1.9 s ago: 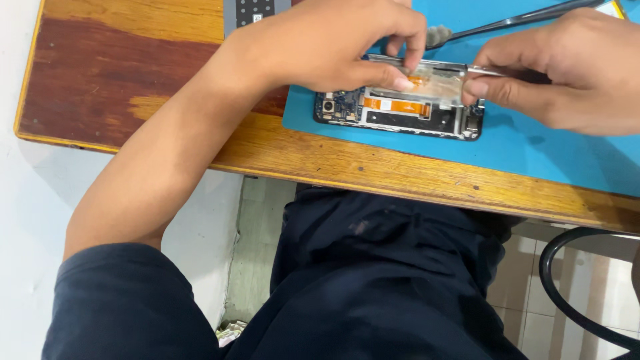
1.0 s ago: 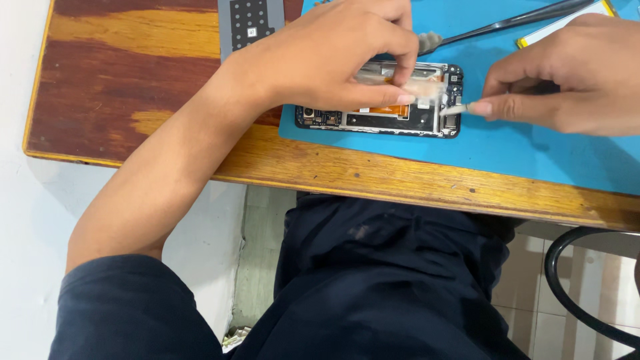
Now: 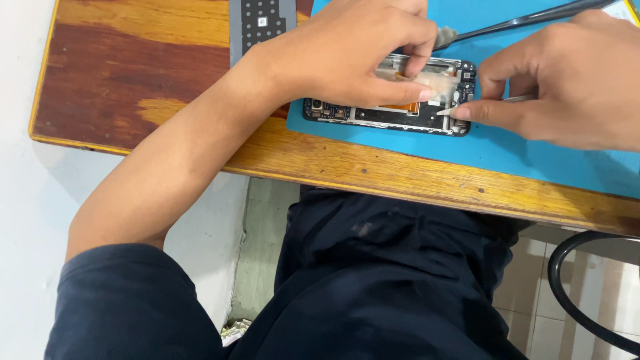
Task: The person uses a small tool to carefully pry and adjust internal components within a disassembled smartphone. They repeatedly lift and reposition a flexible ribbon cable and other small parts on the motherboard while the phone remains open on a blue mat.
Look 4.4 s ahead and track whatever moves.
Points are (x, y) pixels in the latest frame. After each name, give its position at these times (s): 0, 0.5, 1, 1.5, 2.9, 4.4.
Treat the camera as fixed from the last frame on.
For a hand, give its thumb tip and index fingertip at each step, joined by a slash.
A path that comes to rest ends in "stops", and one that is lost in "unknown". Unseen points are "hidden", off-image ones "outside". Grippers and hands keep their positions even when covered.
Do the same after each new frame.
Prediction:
thin metal pry tool: (515, 100) (510, 102) (512, 100) (509, 101) (450, 114) hidden
translucent plastic film: (430, 82) (432, 82) (433, 84) (432, 84) (432, 88) (443, 96)
left hand: (418, 94)/(395, 71) (416, 96)/(390, 71) (416, 97)/(389, 71) (414, 99)/(392, 71) (413, 102)/(391, 74) (436, 119)/(408, 88)

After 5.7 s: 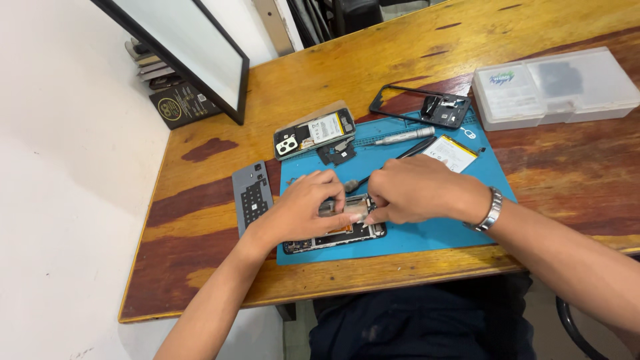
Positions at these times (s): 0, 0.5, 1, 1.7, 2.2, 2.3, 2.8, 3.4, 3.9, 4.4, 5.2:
right hand: (374, 225)/(396, 211) (372, 225)/(395, 214) (370, 225)/(398, 212) (367, 226)/(397, 215) (369, 227)/(399, 215) (372, 226)/(405, 213) (373, 226)/(406, 213) (367, 227)/(398, 217) (367, 227)/(401, 215) (365, 227)/(395, 213) (369, 230)/(409, 213)

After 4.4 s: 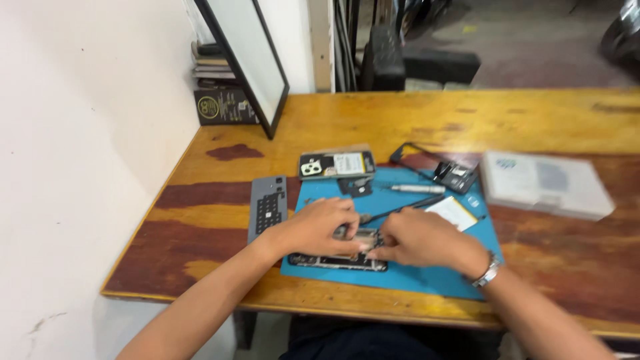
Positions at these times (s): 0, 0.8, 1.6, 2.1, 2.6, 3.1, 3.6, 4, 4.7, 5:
thin metal pry tool: hidden hidden (384, 250) (377, 253) (376, 253) (369, 254) (375, 252) stops
right hand: (372, 257)/(401, 251) (374, 261)/(412, 254) (390, 250)/(411, 249) (387, 255)/(416, 250) (388, 255)/(416, 248) (381, 253)/(408, 248) (385, 253)/(416, 248) stops

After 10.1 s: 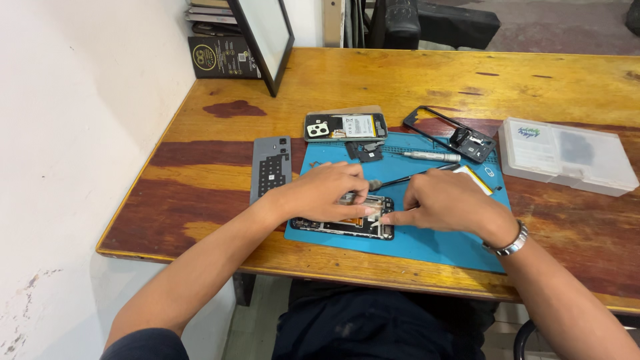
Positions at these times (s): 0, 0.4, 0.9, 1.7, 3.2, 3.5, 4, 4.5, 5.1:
right hand: (388, 226)/(421, 219) (388, 228)/(425, 222) (386, 226)/(426, 223) (386, 221)/(426, 221) (386, 226)/(376, 220) (389, 223)/(370, 215) (384, 224)/(370, 217) (387, 222)/(370, 215) (383, 221)/(365, 215)

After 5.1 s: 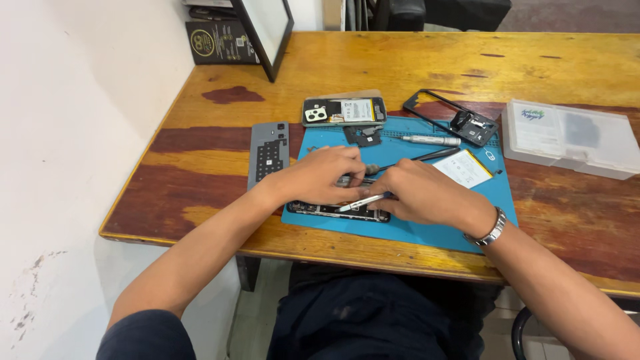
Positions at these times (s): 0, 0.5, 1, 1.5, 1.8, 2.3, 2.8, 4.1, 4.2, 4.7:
thin metal pry tool: (368, 200) (362, 208) (373, 183) (388, 172) (378, 179) (379, 196) stops
left hand: (365, 198)/(345, 190) (363, 197)/(347, 189) (363, 195)/(349, 186) (366, 193)/(346, 187) (363, 190)/(347, 185) (362, 190)/(353, 181) stops
right hand: (380, 207)/(362, 201) (379, 211)/(363, 202) (374, 203)/(367, 208) (385, 199)/(403, 198) (385, 182)/(407, 192) (379, 201)/(390, 198) (380, 200)/(398, 195) (378, 201)/(393, 198) (380, 201)/(396, 198) (381, 201)/(402, 199)

